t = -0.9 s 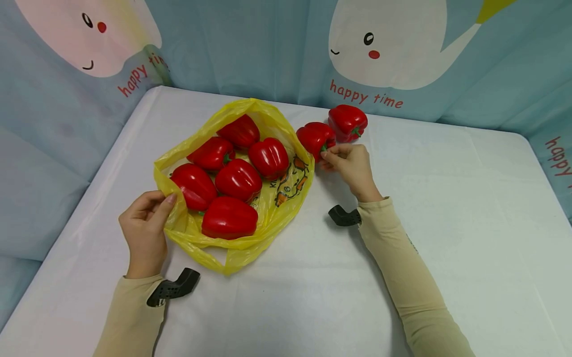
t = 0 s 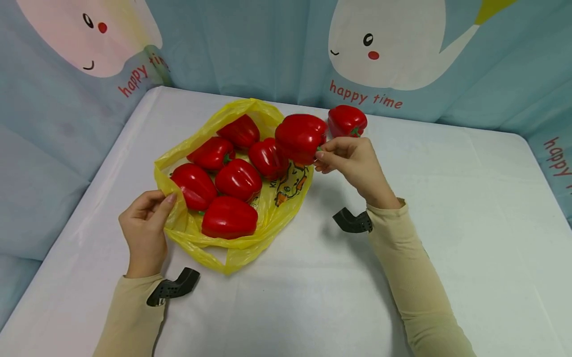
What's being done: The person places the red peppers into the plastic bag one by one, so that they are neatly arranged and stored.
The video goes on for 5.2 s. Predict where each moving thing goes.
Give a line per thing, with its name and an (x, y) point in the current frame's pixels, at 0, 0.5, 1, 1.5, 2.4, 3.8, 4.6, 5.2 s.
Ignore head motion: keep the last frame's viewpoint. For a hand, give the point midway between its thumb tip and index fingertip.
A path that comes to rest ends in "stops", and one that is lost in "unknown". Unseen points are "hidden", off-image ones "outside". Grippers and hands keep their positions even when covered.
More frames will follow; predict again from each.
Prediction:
red bell pepper: (300, 138) (280, 180) (279, 190) stops
right hand: (313, 154) (295, 189) (290, 199) (293, 204) (301, 195) (360, 134) (357, 136) (353, 131)

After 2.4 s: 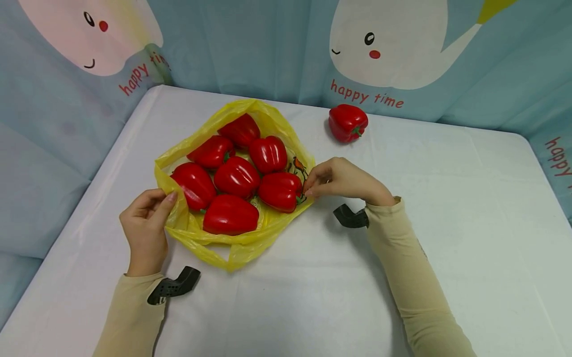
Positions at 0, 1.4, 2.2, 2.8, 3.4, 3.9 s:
red bell pepper: (348, 123) (348, 123) (348, 123) (347, 123) (340, 148) (339, 156)
right hand: (301, 194) (361, 133) (358, 135) (354, 130) (349, 158) (356, 158)

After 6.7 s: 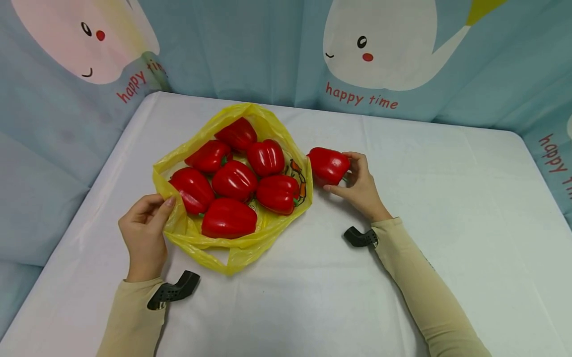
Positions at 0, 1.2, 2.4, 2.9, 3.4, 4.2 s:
red bell pepper: (328, 166) (334, 164) (283, 174) (228, 185) (210, 172) (230, 137)
right hand: (329, 170) (338, 166) (287, 177) (232, 186) (215, 173) (231, 137)

